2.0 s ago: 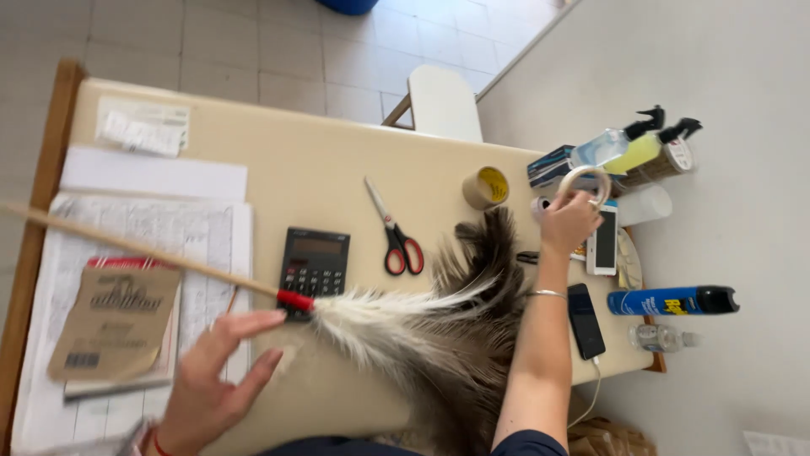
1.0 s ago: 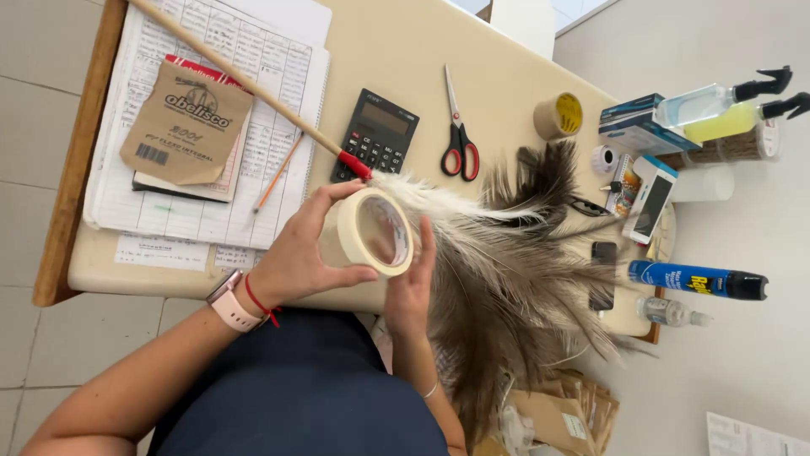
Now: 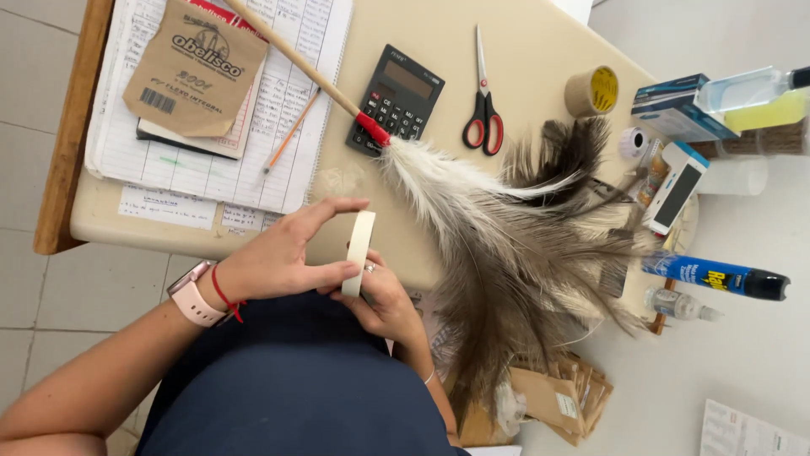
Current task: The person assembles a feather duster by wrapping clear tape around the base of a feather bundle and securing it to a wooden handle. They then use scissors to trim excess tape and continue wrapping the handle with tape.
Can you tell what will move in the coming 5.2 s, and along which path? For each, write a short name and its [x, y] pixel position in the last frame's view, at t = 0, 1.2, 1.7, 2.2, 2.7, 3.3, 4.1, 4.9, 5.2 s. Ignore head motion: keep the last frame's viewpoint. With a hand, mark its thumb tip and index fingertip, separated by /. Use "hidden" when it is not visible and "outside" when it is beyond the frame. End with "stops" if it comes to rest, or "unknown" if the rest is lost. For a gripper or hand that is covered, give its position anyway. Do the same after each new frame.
cream masking tape roll: [358, 253] [349, 273] [367, 274] [366, 300] [365, 265] [374, 250] [407, 249] stops
small strip of masking tape: hidden hidden hidden hidden hidden [360, 281] [354, 235] [439, 196] [433, 156]
left hand: [358, 274]/[368, 202] [331, 262]/[316, 255] [338, 257]/[351, 258] [359, 293]/[351, 285] [367, 241]/[361, 238] [351, 282]/[351, 282] [319, 239]/[336, 241] [339, 192]/[336, 193] [363, 189]/[365, 176]
right hand: [328, 297]/[330, 288] [321, 316]/[345, 314] [383, 312]/[367, 311] [409, 295]/[397, 318] [382, 298]/[366, 258] [377, 279]/[363, 284] [374, 254]/[376, 252] [379, 234]/[436, 198] [390, 207]/[422, 173]

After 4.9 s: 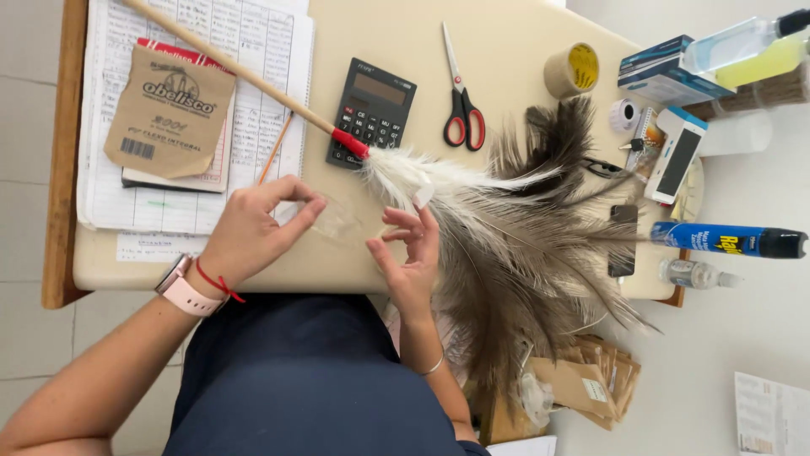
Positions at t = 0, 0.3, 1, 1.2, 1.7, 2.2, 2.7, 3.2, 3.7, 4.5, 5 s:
small strip of masking tape: [423, 195] [409, 157] [418, 24] [374, 48] [412, 49] [456, 67] [435, 144] [406, 167] [412, 199] [424, 110] [447, 139]
clear plastic band: [337, 220] [343, 217] [408, 128] [401, 129] [385, 131] [369, 133] [360, 174] [353, 185] [356, 187] [359, 169] [359, 175]
left hand: [320, 205]/[317, 206] [341, 199]/[342, 186] [374, 184]/[402, 143] [391, 217]/[381, 214] [379, 180]/[380, 178] [359, 166]/[361, 152] [350, 170]/[355, 182] [355, 168]/[356, 190] [353, 148]/[366, 161] [347, 154]/[361, 164] [346, 147]/[362, 149]
right hand: [368, 241]/[420, 198] [374, 213]/[401, 175] [396, 115]/[415, 51] [371, 142]/[387, 68] [381, 140]/[417, 69] [382, 150]/[451, 82] [378, 188]/[428, 133] [372, 192]/[382, 175] [353, 211]/[394, 178] [369, 177]/[418, 124] [372, 195]/[438, 137]

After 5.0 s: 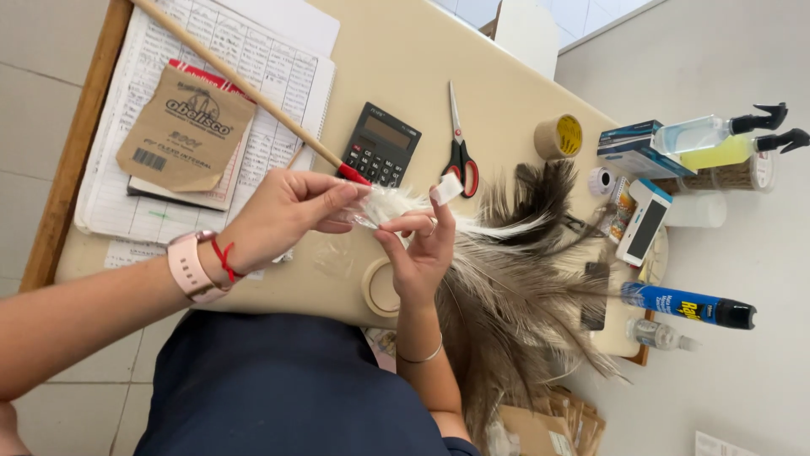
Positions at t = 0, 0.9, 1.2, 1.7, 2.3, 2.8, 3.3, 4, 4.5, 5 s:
small strip of masking tape: [447, 189] [438, 163] [438, 163] [419, 154] [417, 160] [415, 162] [424, 160] [430, 156] [405, 208] [371, 198]
clear plastic band: [362, 212] [372, 200] [376, 198] [371, 194] [367, 196] [370, 192] [371, 193] [372, 183] [370, 175] [376, 174]
left hand: [355, 186]/[367, 188] [363, 219]/[376, 202] [361, 213]/[378, 192] [357, 194]/[371, 197] [353, 189]/[364, 193] [344, 179]/[361, 188] [363, 192]/[367, 197] [359, 175]/[366, 179] [353, 172]/[358, 167] [359, 182]/[366, 177]
right hand: [371, 231]/[439, 186] [381, 212]/[428, 173] [387, 211]/[427, 175] [441, 210]/[414, 171] [386, 207]/[413, 174] [381, 204]/[412, 174] [382, 202]/[420, 172] [394, 210]/[426, 171] [412, 212]/[412, 203] [376, 195]/[389, 211]

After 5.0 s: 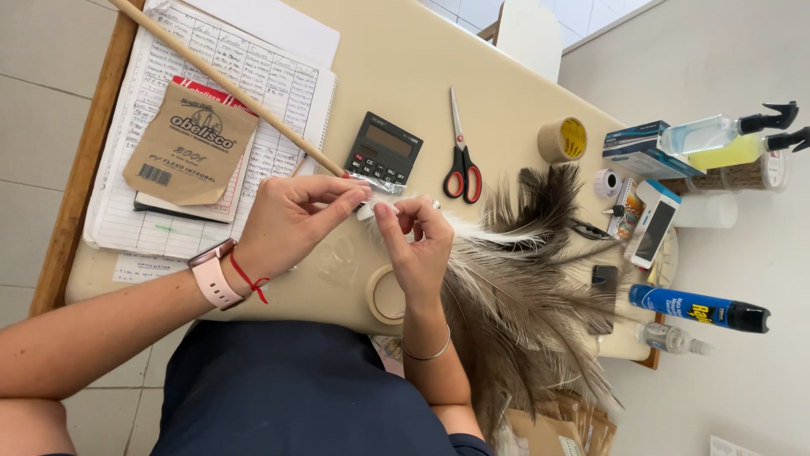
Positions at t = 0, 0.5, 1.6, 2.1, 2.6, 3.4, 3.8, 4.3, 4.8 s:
feather duster with wooden handle: [390, 215] [390, 215] [390, 215] [390, 215] [390, 215] [390, 215] [422, 243] [421, 244] [414, 234]
small strip of masking tape: [372, 209] [374, 204] [382, 210] [368, 227] [357, 239] [307, 239] outside outside outside
clear plastic band: [376, 186] [379, 198] [378, 201] [366, 221] [354, 234] [304, 233] outside outside outside
left hand: [359, 195]/[366, 189] [366, 201]/[373, 195] [360, 197]/[369, 199] [351, 220]/[356, 225] [341, 245]/[335, 249] [297, 234]/[291, 222] outside outside outside
right hand: [377, 206]/[390, 221] [372, 202]/[392, 215] [404, 228]/[402, 201] [379, 233]/[388, 226] [365, 249]/[376, 251] [319, 254]/[324, 245] [346, 202]/[348, 178] [353, 214]/[355, 192] [348, 197]/[352, 174]

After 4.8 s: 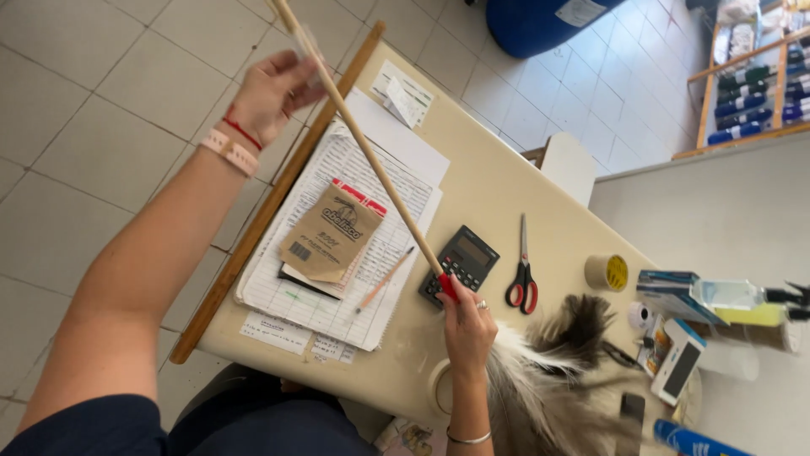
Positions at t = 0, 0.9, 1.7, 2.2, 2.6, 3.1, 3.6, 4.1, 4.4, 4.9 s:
feather duster with wooden handle: [495, 338] [520, 317] [554, 384] [570, 394] [580, 403] [583, 401] [573, 397] [576, 384] [579, 384] outside
small strip of masking tape: [306, 47] [490, 256] [535, 329] [549, 329] [529, 309] [524, 313] [538, 344] [572, 373] [574, 371] outside
clear plastic band: [306, 44] [497, 252] [536, 332] [547, 333] [525, 307] [522, 311] [535, 350] [571, 369] [574, 368] outside
left hand: [315, 68]/[320, 59] [514, 281]/[519, 256] [539, 333]/[551, 315] [564, 372]/[569, 322] [541, 333]/[540, 288] [531, 337]/[528, 295] [543, 382]/[547, 356] [580, 396]/[581, 369] [582, 397]/[581, 368] [617, 380]/[617, 342]
right hand: [442, 294]/[453, 277] [520, 352]/[535, 350] outside/[570, 363] [553, 412]/[563, 405] [577, 427]/[582, 409] [591, 433]/[593, 414] [594, 437]/[594, 413] [581, 409]/[588, 398] [582, 395]/[588, 392] outside/[727, 421]

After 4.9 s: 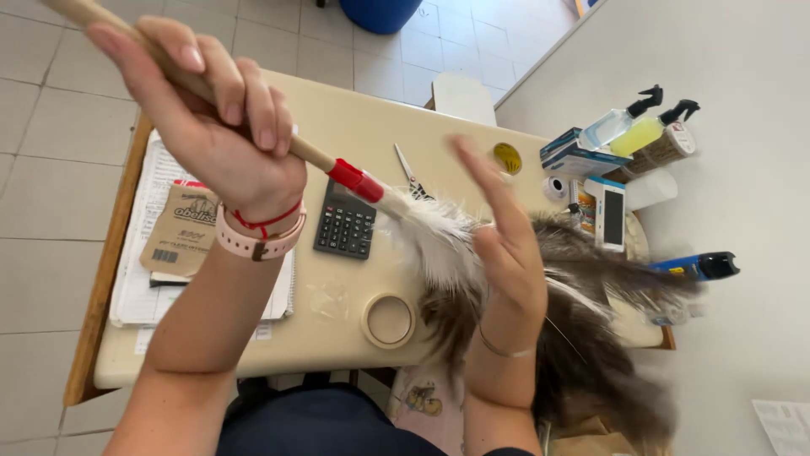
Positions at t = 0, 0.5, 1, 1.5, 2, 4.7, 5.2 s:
feather duster with wooden handle: [418, 215] [408, 214] [415, 211] [422, 213] [420, 214] [316, 232] hidden
small strip of masking tape: [394, 204] [395, 205] hidden hidden hidden [468, 292] hidden
clear plastic band: [391, 203] [391, 204] hidden hidden hidden [467, 294] hidden
left hand: [111, 55]/[202, 70] [99, 41]/[192, 53] [94, 39]/[182, 56] [130, 36]/[162, 50] [122, 47]/[173, 92] unknown
right hand: [479, 232]/[462, 149] [397, 204]/[386, 230] [416, 208]/[400, 237] [433, 221]/[414, 253] [434, 222]/[415, 250] [468, 303]/[453, 300] [521, 315]/[528, 302]

